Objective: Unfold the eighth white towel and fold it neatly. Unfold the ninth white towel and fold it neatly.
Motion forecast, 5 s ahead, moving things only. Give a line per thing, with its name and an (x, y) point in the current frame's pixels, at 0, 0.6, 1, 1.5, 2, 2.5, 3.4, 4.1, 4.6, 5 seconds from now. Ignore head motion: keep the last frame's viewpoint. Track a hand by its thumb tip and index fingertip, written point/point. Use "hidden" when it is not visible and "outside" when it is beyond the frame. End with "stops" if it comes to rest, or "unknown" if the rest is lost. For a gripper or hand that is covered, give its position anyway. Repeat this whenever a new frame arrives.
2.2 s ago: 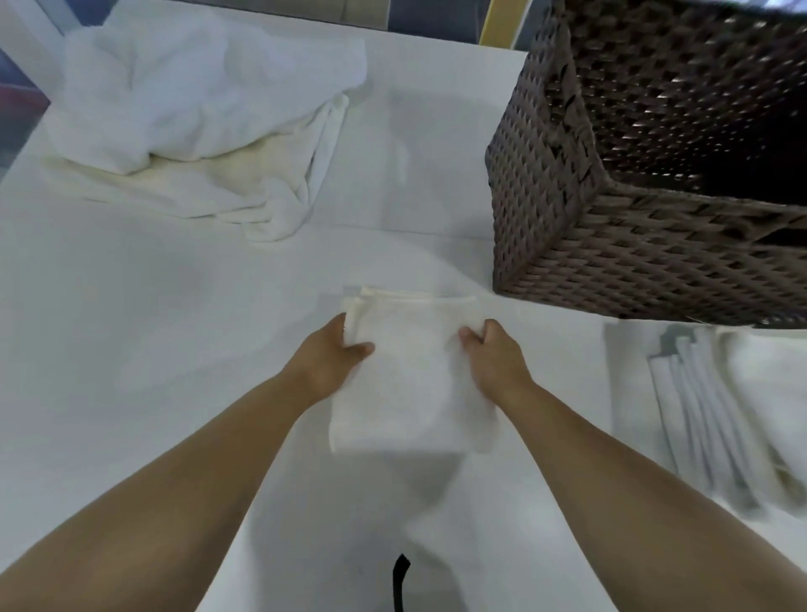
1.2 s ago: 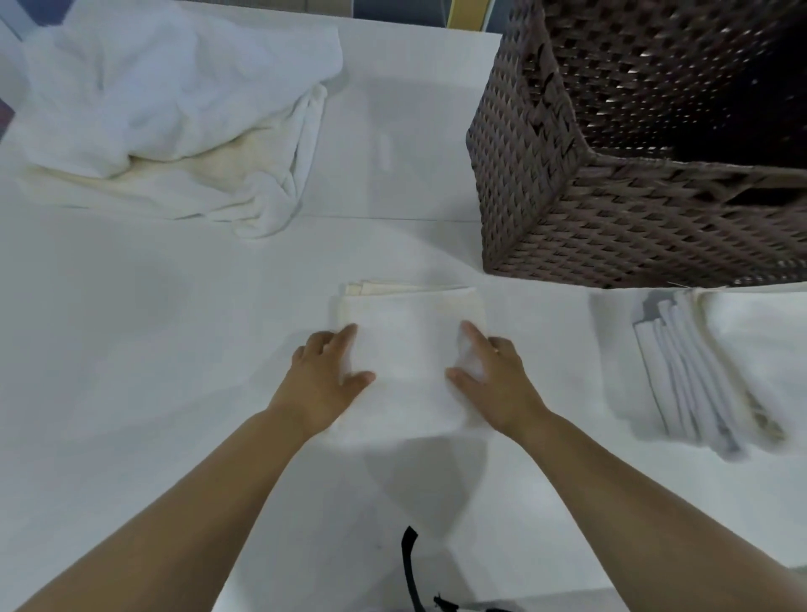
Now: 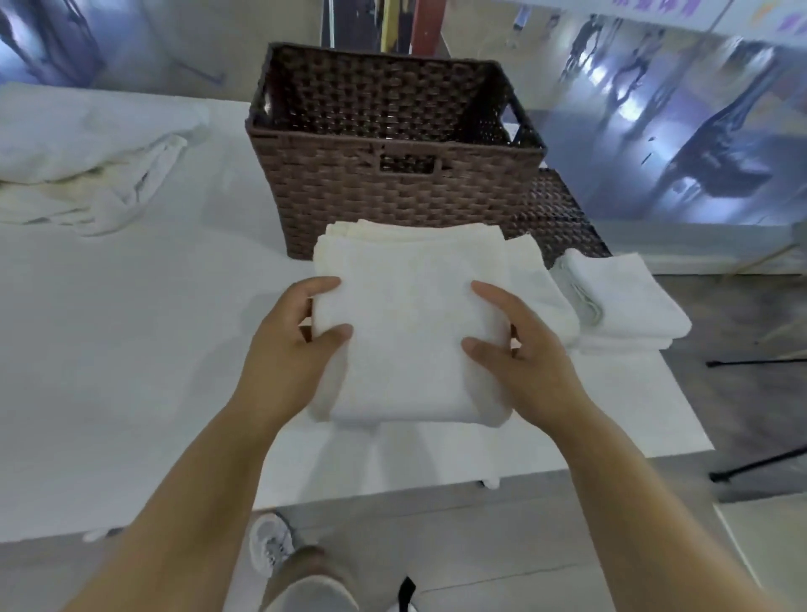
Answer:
folded white towel: (411, 323) (624, 256) (643, 274) (630, 287) (649, 279) (649, 279) hidden hidden hidden hidden
cream-white towel: (82, 196) (82, 196) (82, 196) (82, 196) (82, 196) (82, 196) (82, 196) (80, 202) (80, 248) (124, 288)
bright white towel: (82, 136) (82, 136) (82, 136) (82, 136) (82, 136) (82, 136) (82, 136) (82, 136) (79, 186) (105, 219)
left hand: (348, 322)/(340, 277) (586, 244)/(584, 212) (616, 257)/(602, 236) (614, 275)/(586, 270) (600, 256)/(579, 250) (339, 329)/(322, 313) (44, 291)/(39, 292) (61, 231)/(64, 209) (51, 257)/(81, 265) (29, 297)/(72, 243)
right hand: (465, 337)/(470, 284) (672, 266)/(674, 229) (680, 266)/(667, 242) (655, 288)/(647, 263) (667, 249)/(657, 234) (475, 295)/(456, 258) (177, 239)/(177, 227) (138, 216)/(155, 213) (107, 257)/(117, 246) (169, 304)/(171, 306)

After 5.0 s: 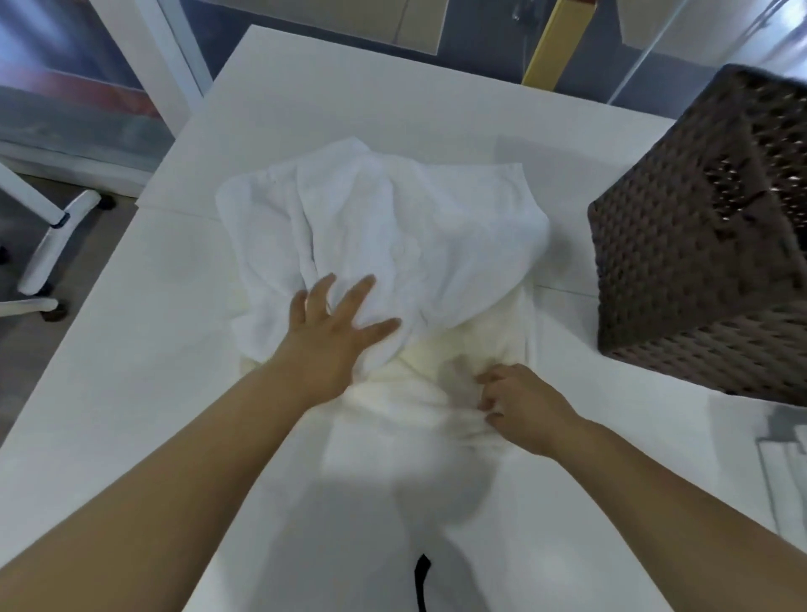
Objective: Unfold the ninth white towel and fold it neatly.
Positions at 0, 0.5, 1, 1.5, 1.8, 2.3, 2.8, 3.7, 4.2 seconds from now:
cream-white towel: (422, 366) (440, 359) (401, 304) (412, 328) (449, 416) (473, 449) (481, 489) (463, 502) (449, 523)
bright white towel: (378, 246) (385, 245) (363, 164) (365, 172) stops
left hand: (348, 377)/(400, 319) (399, 330)/(418, 314) (334, 224)/(347, 193) (400, 362)/(407, 334) (419, 430)/(423, 414) (436, 444)/(442, 405) (420, 473)/(405, 426) (391, 523)/(357, 528) (343, 512)/(308, 519)
right hand: (485, 410)/(475, 402) (461, 400)/(457, 375) (486, 351)/(476, 349) (489, 400)/(472, 377) (548, 476)/(531, 450) (560, 510)/(561, 467) (576, 505)/(599, 471) (560, 525)/(569, 525) (569, 547)/(611, 522)

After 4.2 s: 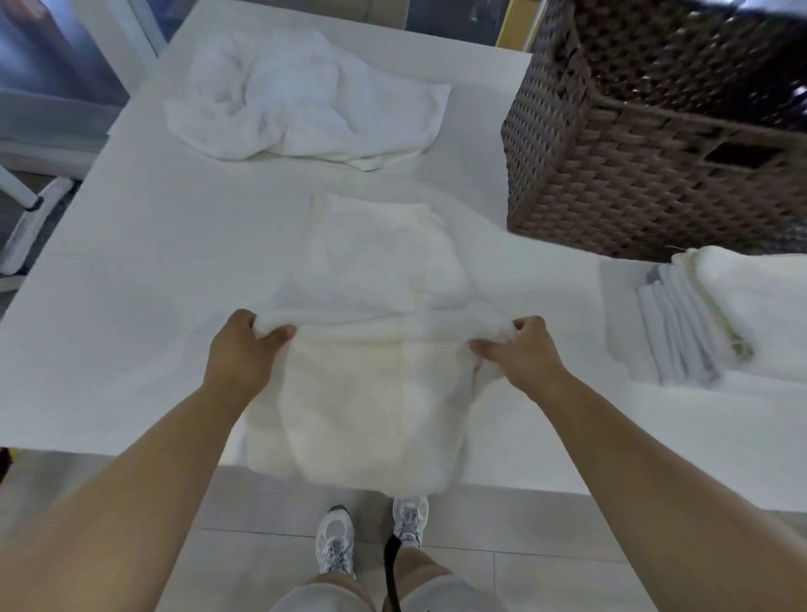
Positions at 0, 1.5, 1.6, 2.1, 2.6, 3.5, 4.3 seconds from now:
cream-white towel: (378, 336) (309, 317) (314, 309) (331, 92) (331, 333) (356, 314) (356, 307)
left hand: (290, 321)/(263, 330) (6, 124)/outside (30, 106)/(13, 111) outside (211, 353)/(211, 360) (263, 239)/(262, 213) (278, 209)/(270, 214)
right hand: (469, 339)/(506, 330) (595, 190)/(600, 201) (574, 180)/(589, 191) (599, 35)/(585, 24) (461, 353)/(460, 349) (444, 236)/(449, 218) (465, 234)/(467, 237)

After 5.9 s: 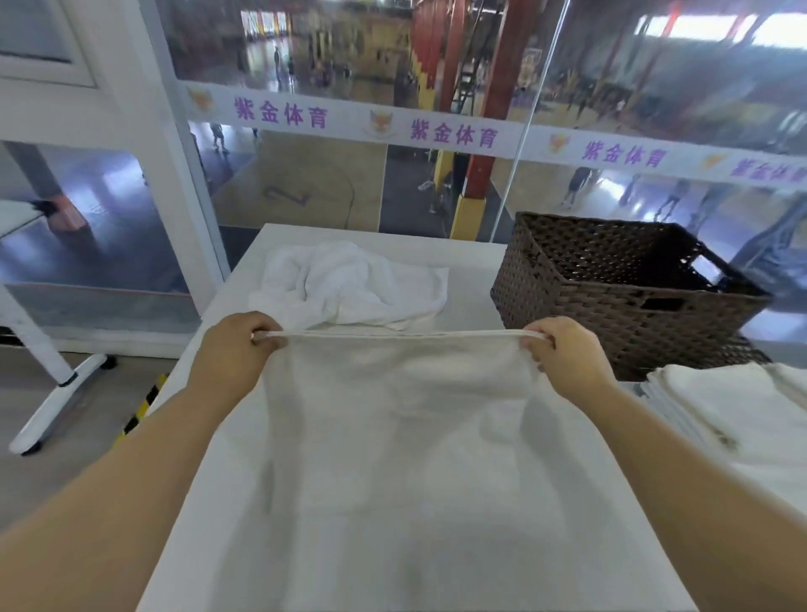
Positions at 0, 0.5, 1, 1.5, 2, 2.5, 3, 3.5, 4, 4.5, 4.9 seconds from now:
cream-white towel: (406, 454) (403, 396) (391, 295) (369, 457) (382, 464) (396, 469) (386, 418) (400, 454) (407, 464) (407, 472) (402, 476)
left hand: (278, 334)/(279, 337) (258, 283)/(257, 288) (265, 223)/(264, 227) (258, 456)/(253, 467) (285, 406)/(284, 408) (327, 442)/(338, 424) (325, 440)/(337, 417) (349, 506)/(358, 468) (365, 602)/(382, 540) outside/(363, 595) (376, 540)/(372, 542)
right hand: (528, 335)/(520, 342) (568, 306)/(568, 328) (536, 253)/(529, 258) (489, 461)/(495, 476) (491, 420)/(493, 426) (439, 460)/(443, 450) (433, 397)/(437, 371) (434, 488)/(431, 447) (440, 607)/(429, 536) outside/(442, 580) (448, 565)/(440, 544)

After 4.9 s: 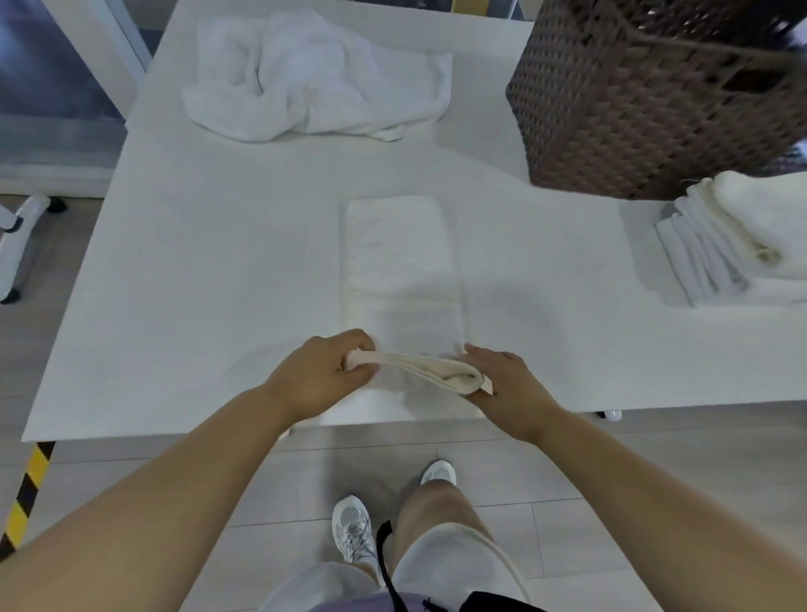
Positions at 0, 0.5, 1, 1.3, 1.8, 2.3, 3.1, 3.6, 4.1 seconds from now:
cream-white towel: (403, 303) (407, 281) (401, 272) (399, 268) (401, 265) (424, 320) (729, 290) outside (778, 220)
left hand: (379, 365)/(374, 366) (377, 272)/(361, 278) (365, 227)/(353, 239) (381, 242)/(357, 222) (373, 254)/(352, 225) (398, 311)/(384, 279) (715, 271)/(731, 226) outside outside/(771, 189)
right hand: (454, 383)/(445, 365) (452, 243)/(462, 257) (430, 210)/(442, 228) (424, 234)/(436, 204) (424, 253)/(439, 209) (452, 315)/(477, 276) outside outside outside

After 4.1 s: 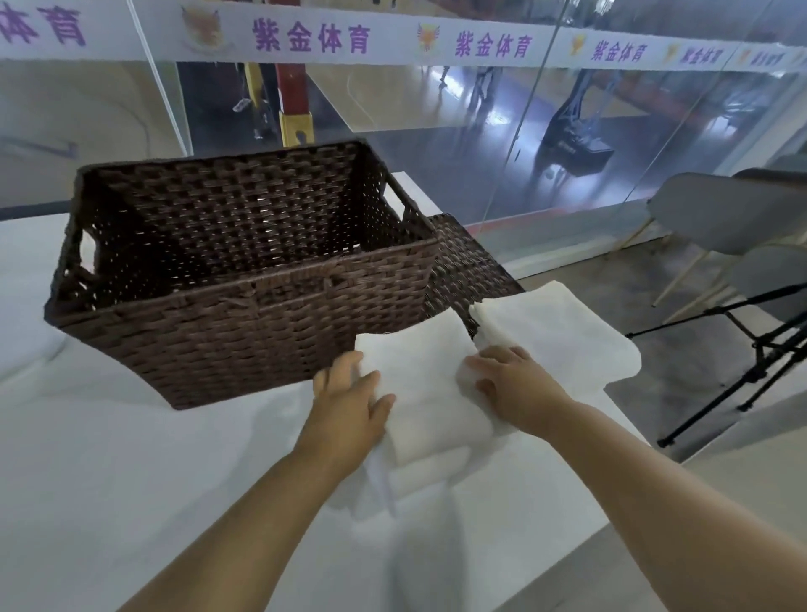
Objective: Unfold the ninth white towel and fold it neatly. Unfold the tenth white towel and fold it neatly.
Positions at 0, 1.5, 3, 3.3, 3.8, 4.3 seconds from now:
cream-white towel: (422, 385) (338, 377) stops
bright white towel: (25, 331) (25, 331) (90, 444) (91, 453) (45, 391) (113, 528)
left hand: (396, 388)/(381, 373) outside outside outside outside outside
right hand: (477, 379)/(463, 362) outside outside outside outside outside

